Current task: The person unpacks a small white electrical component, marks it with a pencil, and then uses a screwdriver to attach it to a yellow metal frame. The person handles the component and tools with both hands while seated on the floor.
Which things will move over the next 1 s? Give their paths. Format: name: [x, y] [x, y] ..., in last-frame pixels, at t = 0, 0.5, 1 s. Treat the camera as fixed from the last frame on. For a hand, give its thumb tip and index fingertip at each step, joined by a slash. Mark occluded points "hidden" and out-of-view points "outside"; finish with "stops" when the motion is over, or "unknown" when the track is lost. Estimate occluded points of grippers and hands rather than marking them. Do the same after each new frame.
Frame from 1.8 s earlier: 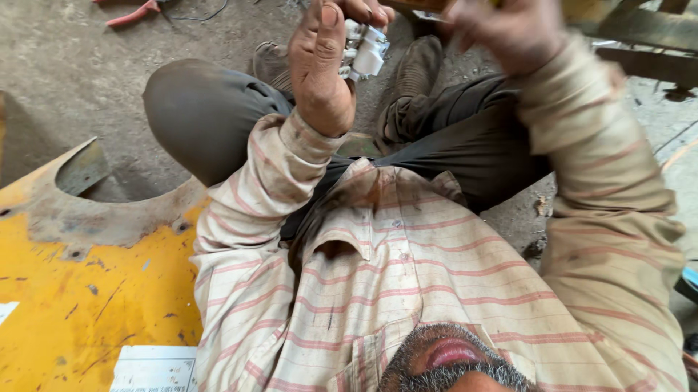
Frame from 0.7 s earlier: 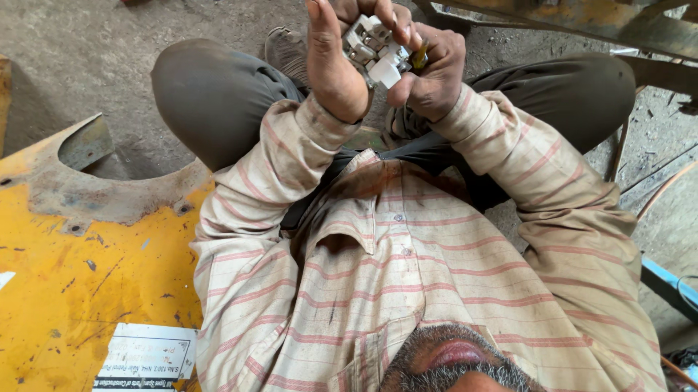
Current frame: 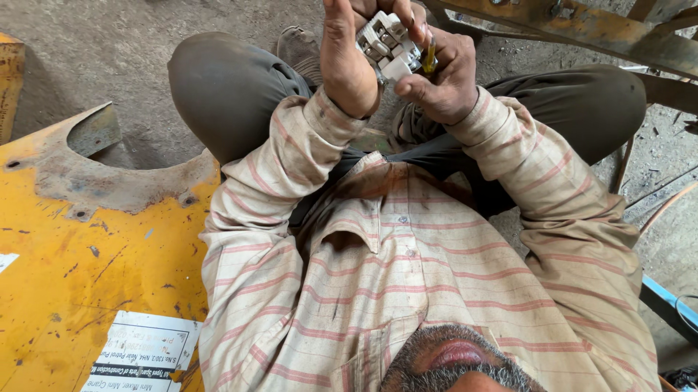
white electrical switch component: [389, 48] [379, 18] [379, 26]
yellow-handled screwdriver: [430, 54] [437, 13] [448, 10]
left hand: [319, 5]/[401, 21] outside outside
right hand: [400, 88]/[401, 59] [413, 30]/[402, 1] [435, 31]/outside

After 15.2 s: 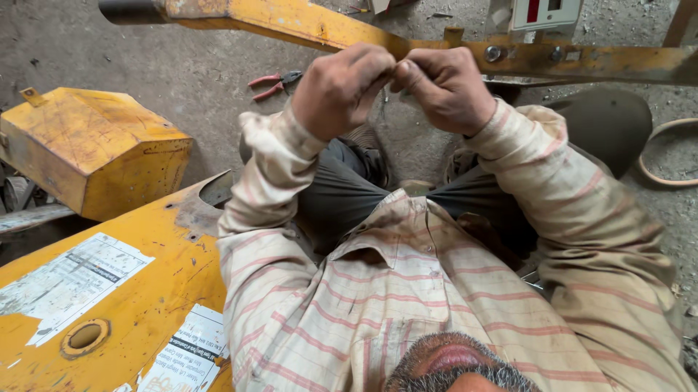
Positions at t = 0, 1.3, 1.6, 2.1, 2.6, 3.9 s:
white electrical switch component: hidden hidden hidden [410, 56] [424, 38] [389, 30]
small metal screw: hidden [393, 53] [382, 53] [399, 21] hidden [385, 30]
left hand: [386, 77]/[388, 63] [381, 53]/[379, 41] [381, 52]/[378, 41] [345, 31]/[356, 45] [425, 80]/[410, 32] [395, 50]/[392, 28]
right hand: [397, 66]/[396, 84] [390, 59]/[396, 54] [388, 57]/[388, 57] [408, 32]/[410, 27] outside [401, 40]/[402, 33]

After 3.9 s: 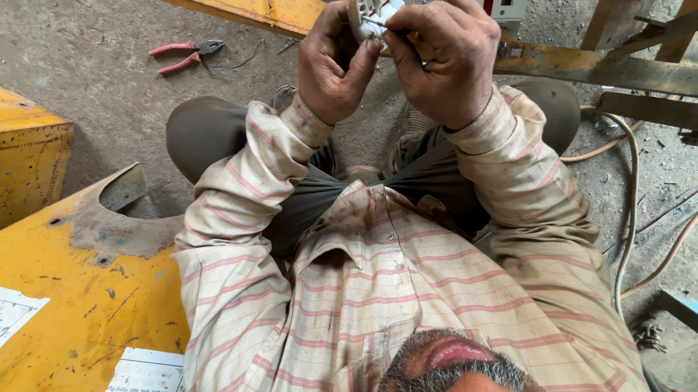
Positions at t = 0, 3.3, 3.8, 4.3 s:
white electrical switch component: [373, 19] hidden hidden outside
left hand: [376, 42]/[372, 13] [360, 65]/[356, 52] [272, 69]/[269, 48] outside

